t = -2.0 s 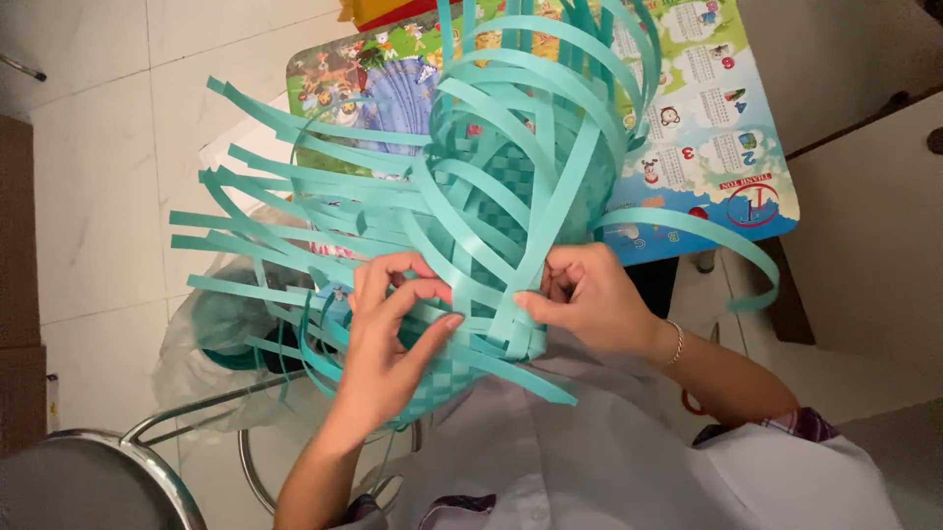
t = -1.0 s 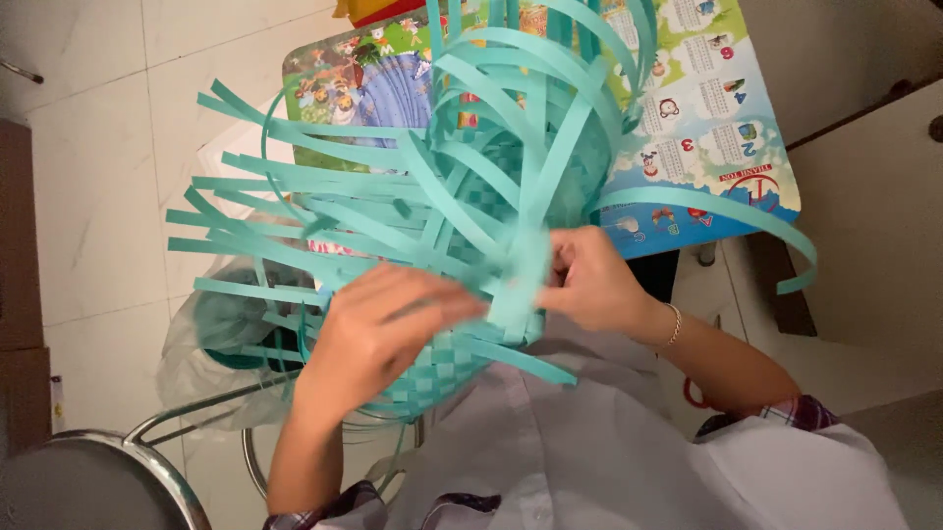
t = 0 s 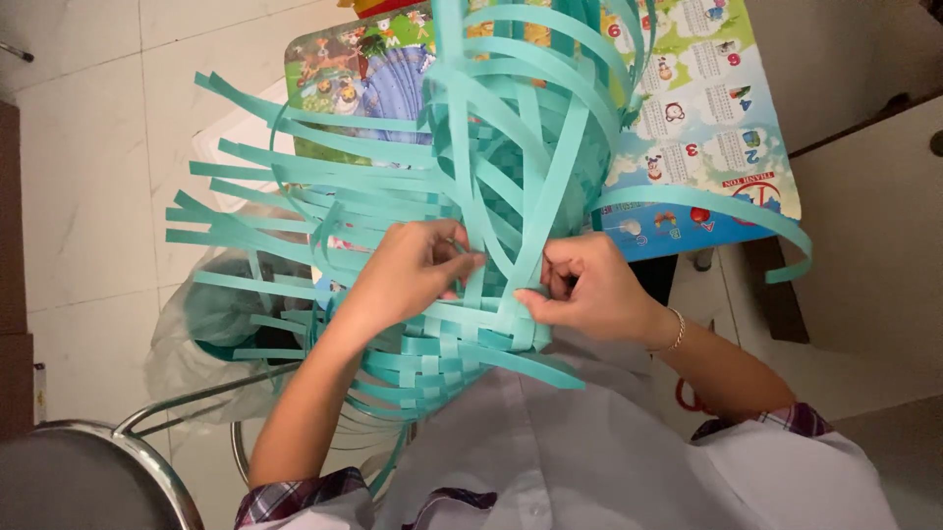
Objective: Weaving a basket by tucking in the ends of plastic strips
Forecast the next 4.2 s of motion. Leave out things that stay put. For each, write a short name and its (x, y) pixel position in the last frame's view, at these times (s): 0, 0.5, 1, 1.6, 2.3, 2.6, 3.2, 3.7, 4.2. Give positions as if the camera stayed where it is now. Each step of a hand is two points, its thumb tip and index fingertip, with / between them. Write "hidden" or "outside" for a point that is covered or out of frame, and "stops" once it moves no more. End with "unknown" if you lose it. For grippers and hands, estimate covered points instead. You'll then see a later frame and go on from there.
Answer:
left hand: (475, 267)/(470, 267) (463, 265)/(462, 291) (457, 275)/(466, 286) (491, 260)/(512, 268) (428, 237)/(424, 243) (515, 268)/(521, 232) (513, 278)/(508, 271) (515, 278)/(507, 275) (517, 278)/(502, 278)

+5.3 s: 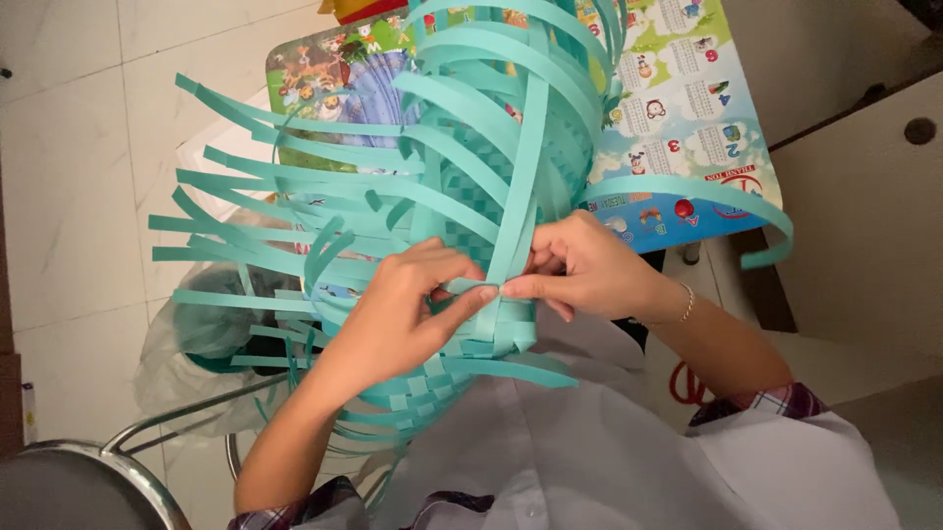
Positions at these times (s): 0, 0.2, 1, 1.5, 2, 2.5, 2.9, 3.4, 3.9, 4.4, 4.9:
left hand: (487, 294)/(483, 306) (482, 288)/(482, 299) (489, 280)/(483, 294) (485, 282)/(479, 285) (461, 297)/(452, 284) (449, 361)/(449, 351) (92, 517)/(237, 476) (405, 348)/(417, 344) (410, 302)/(410, 287) (399, 250)/(428, 261) (403, 252)/(459, 195)
right hand: (505, 292)/(513, 293) (500, 289)/(507, 288) (504, 279)/(516, 280) (505, 278)/(527, 282) (511, 271)/(529, 276) (517, 268)/(538, 272) (509, 268)/(549, 272) (508, 264)/(540, 267) (509, 269)/(542, 273) (510, 268)/(536, 277) (509, 278)/(545, 281)

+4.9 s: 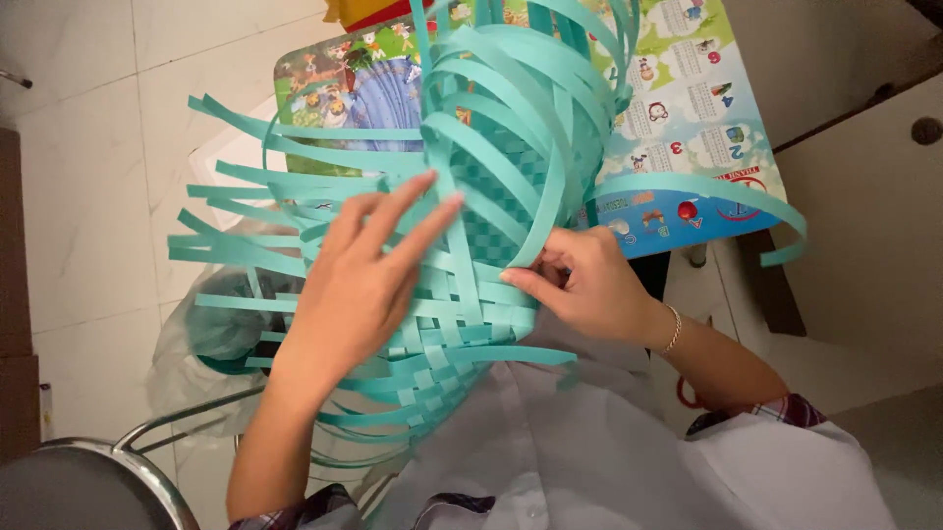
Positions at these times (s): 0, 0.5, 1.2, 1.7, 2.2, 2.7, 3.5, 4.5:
left hand: (401, 254)/(454, 197) (312, 244)/(343, 224) (367, 225)/(351, 231) (465, 251)/(462, 238) (418, 244)/(443, 264) (306, 248)/(209, 194) (448, 232)/(430, 237) (513, 210)/(512, 206)
right hand: (507, 280)/(543, 282) (504, 276)/(535, 274) (513, 269)/(535, 278) (506, 278)/(520, 269) (501, 282)/(529, 280) (508, 273)/(537, 275) (498, 286)/(523, 280) (507, 269)/(525, 277)

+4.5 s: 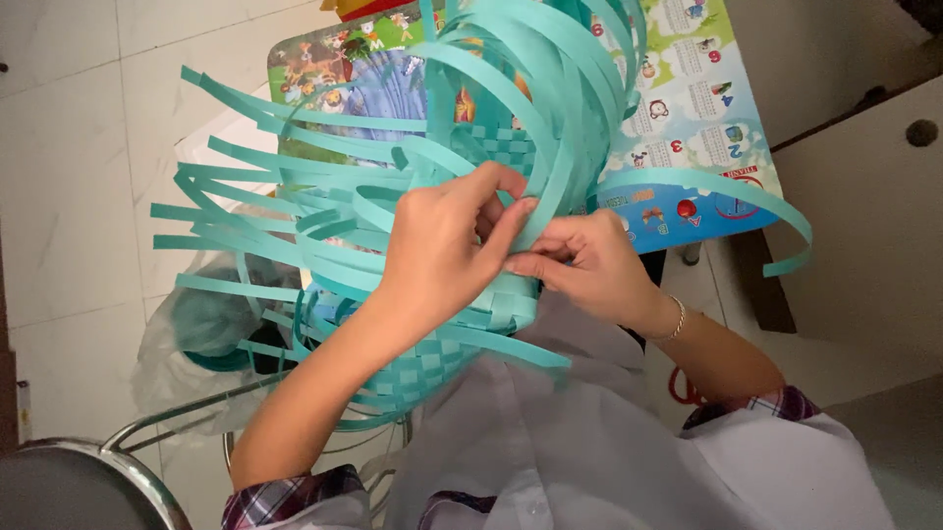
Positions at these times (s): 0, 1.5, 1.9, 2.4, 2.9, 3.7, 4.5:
left hand: (521, 204)/(520, 200) (349, 254)/(352, 230) (479, 267)/(453, 241) (204, 400)/(294, 362) (404, 331)/(380, 372) (449, 227)/(433, 260) (263, 157)/(141, 88)
right hand: (511, 265)/(529, 273) (510, 250)/(505, 245) (510, 252)/(509, 238) (503, 249)/(495, 243) (504, 246)/(500, 233) (504, 249)/(498, 239) (512, 244)/(508, 233)

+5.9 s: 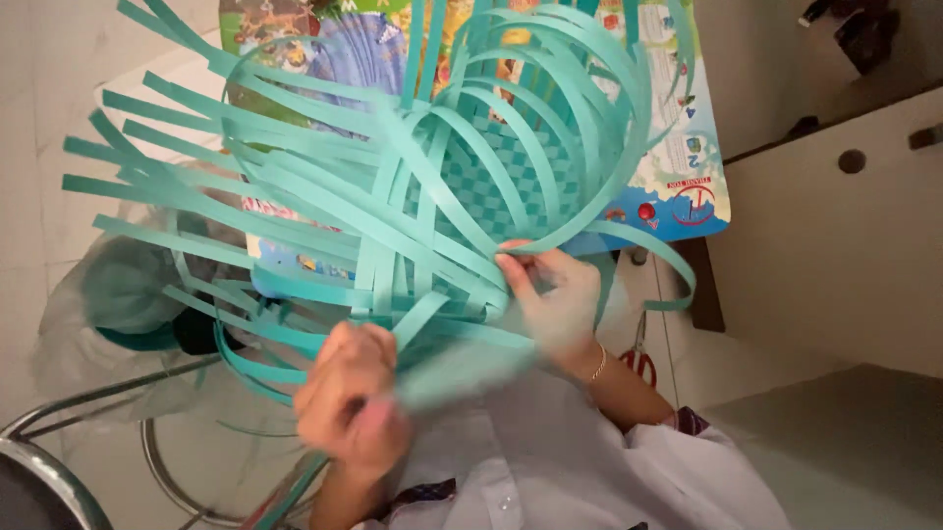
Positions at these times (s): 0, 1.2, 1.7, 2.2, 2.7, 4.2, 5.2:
turquoise woven plastic basket: (449, 206) (470, 219) (474, 228) (468, 232) (460, 228) (455, 213) (461, 207)
left hand: (382, 387)/(384, 394) (463, 278)/(463, 278) (466, 227)/(441, 246) (468, 288)/(464, 296) (478, 268)/(480, 269) (607, 128)/(617, 138) (450, 237)/(440, 227)
right hand: (505, 258)/(503, 250) (518, 287)/(517, 282) (518, 295)/(519, 289) (513, 304)/(514, 292) (509, 298)/(507, 290) (504, 277)/(513, 281) (503, 266)/(498, 267)

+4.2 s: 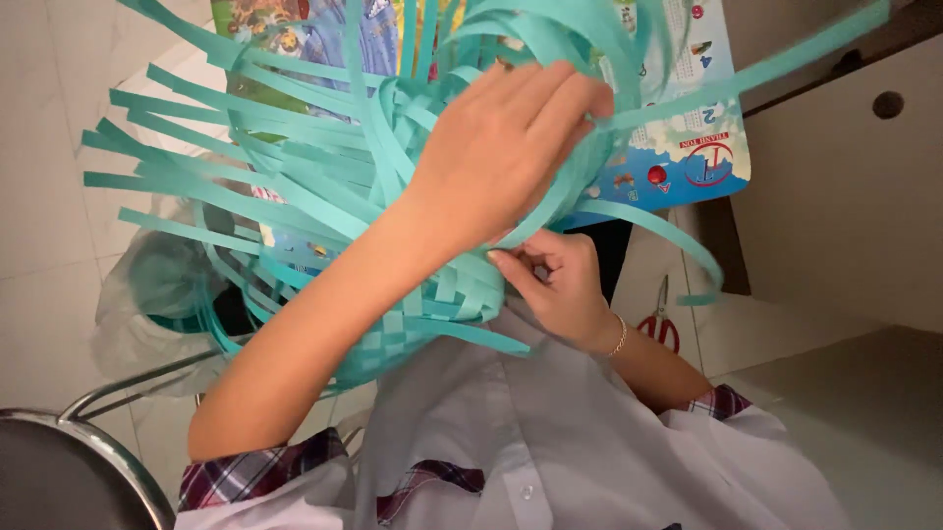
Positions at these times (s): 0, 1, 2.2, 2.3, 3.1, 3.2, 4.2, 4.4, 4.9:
left hand: (577, 102)/(587, 113) (429, 224)/(418, 215) (454, 252)/(455, 248) (457, 259)/(440, 260) (462, 294)/(431, 292) (453, 282)/(432, 288) (446, 269)/(437, 280) (462, 284)/(447, 295) (456, 285)/(436, 290)
right hand: (494, 258)/(505, 261) (491, 247)/(488, 248) (474, 260)/(501, 277) (470, 262)/(479, 269) (469, 258)/(518, 280) (464, 256)/(519, 277) (459, 264)/(459, 264) (482, 264)/(470, 268) (477, 270)/(489, 279)

